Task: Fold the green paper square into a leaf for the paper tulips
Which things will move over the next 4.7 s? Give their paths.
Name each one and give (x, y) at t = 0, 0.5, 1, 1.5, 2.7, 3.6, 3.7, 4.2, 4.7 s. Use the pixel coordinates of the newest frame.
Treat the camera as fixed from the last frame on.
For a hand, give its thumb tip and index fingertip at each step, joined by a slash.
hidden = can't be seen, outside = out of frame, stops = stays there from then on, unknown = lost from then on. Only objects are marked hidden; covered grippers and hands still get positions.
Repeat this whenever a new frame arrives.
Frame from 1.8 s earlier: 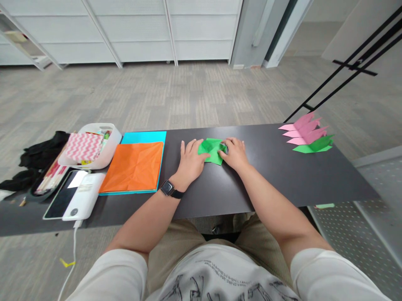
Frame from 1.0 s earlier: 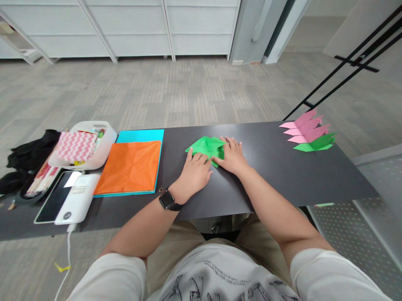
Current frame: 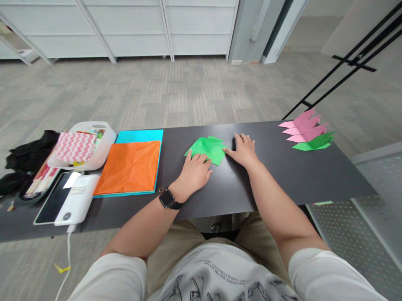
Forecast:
left hand: (211, 171)/(211, 164) (212, 171)/(211, 164) (211, 171)/(212, 163) (211, 170)/(211, 164) (216, 174)/(215, 159) (203, 168)/(199, 161) (201, 168)/(197, 161) (196, 164)/(188, 163) (213, 171)/(216, 160)
right hand: (224, 149)/(236, 135) (227, 145)/(235, 129) (212, 156)/(220, 137) (235, 143)/(239, 130) (217, 157)/(210, 156) stops

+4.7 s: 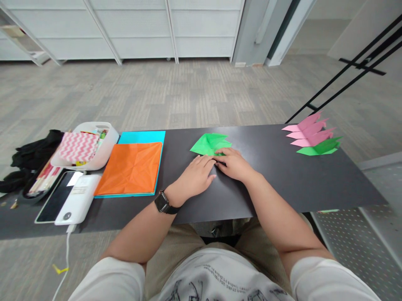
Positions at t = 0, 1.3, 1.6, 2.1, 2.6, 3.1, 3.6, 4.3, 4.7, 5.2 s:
green origami paper being folded: (210, 144) (212, 144) (209, 145) (209, 147) (209, 147) (206, 144) (209, 149) (213, 160) stops
left hand: (215, 175)/(217, 163) (197, 153)/(198, 153) (211, 170)/(217, 161) (214, 173)/(215, 161) (213, 173)/(215, 162) (206, 164)/(208, 154) (200, 160)/(205, 153) (204, 163)/(210, 162) (206, 161)/(215, 156) (206, 161)/(215, 158)
right hand: (217, 163)/(210, 158) (217, 165)/(210, 159) (215, 166)/(209, 161) (222, 160)/(216, 156) (233, 149)/(231, 143) (221, 160)/(217, 156) (217, 173)/(211, 173) (223, 154)/(220, 153) stops

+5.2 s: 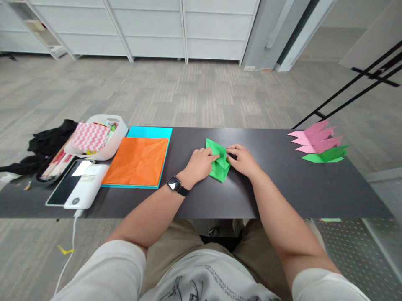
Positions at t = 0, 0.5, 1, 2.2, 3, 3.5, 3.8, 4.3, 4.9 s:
green origami paper being folded: (218, 161) (216, 161) (214, 162) (215, 160) (215, 159) (218, 170) stops
left hand: (210, 160)/(219, 158) (215, 164)/(216, 159) (210, 157)/(214, 153) (217, 166)/(217, 155) (216, 165)/(217, 154) (217, 169)/(221, 165) stops
right hand: (226, 157)/(221, 154) (222, 161)/(218, 154) (220, 158)/(216, 154) (219, 163)/(216, 151) (215, 178)/(214, 150) (224, 159)/(220, 158) (223, 158)/(219, 155) (222, 156)/(219, 147) (221, 154)/(216, 147)

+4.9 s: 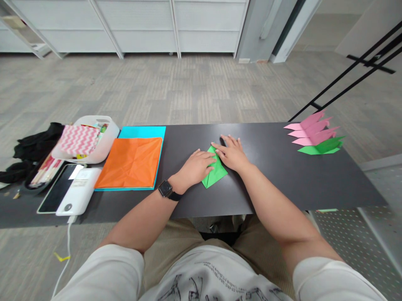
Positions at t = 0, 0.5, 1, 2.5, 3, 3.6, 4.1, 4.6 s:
green origami paper being folded: (215, 168) (215, 166) (211, 163) (210, 157) (209, 157) (209, 156) (210, 152) (213, 145)
left hand: (212, 167)/(217, 163) (212, 171)/(216, 161) (210, 166)/(212, 155) (208, 160)/(210, 149) (209, 160)/(210, 150) (210, 160)/(209, 148) (210, 155)/(201, 132) (211, 148)/(208, 148)
right hand: (217, 151)/(212, 144) (221, 147)/(216, 138) (217, 156)/(211, 148) (210, 171)/(210, 148) (207, 171)/(209, 147) (217, 156)/(215, 150) (218, 150)/(219, 151) (222, 147)/(225, 143)

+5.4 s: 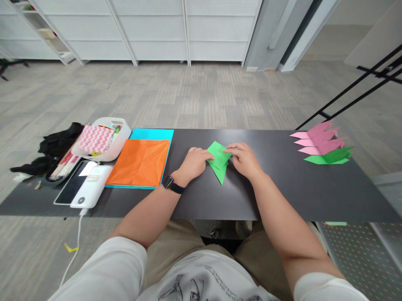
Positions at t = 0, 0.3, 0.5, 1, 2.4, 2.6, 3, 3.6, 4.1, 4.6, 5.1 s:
left hand: (204, 159)/(214, 162) (216, 163)/(220, 154) (216, 166)/(219, 156) (212, 161)/(217, 158) (214, 167)/(219, 168) (215, 169)/(218, 168) (215, 167)/(219, 166) (218, 174)/(224, 171) (219, 174)/(224, 170) (216, 173)/(220, 171) (216, 173)/(222, 164)
right hand: (232, 156)/(221, 154) (222, 161)/(217, 156) (221, 161)/(217, 156) (220, 163)/(217, 156) (234, 157)/(223, 151) (237, 157)/(227, 151) (236, 159)/(226, 154) (232, 161)/(225, 161) (230, 162)/(225, 163) (226, 160)/(224, 159) (225, 160)/(223, 157)

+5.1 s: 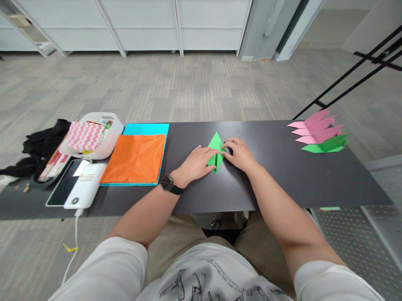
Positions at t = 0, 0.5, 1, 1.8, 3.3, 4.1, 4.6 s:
left hand: (214, 166)/(220, 156) (213, 165)/(219, 164) (217, 165)/(221, 158) (213, 160)/(219, 152) (219, 165)/(221, 150) stops
right hand: (222, 153)/(221, 150) (222, 153)/(222, 146) (223, 152)/(222, 144) (222, 154)/(222, 145) (224, 152)/(223, 139) (222, 152)/(230, 137) (226, 146)/(232, 137)

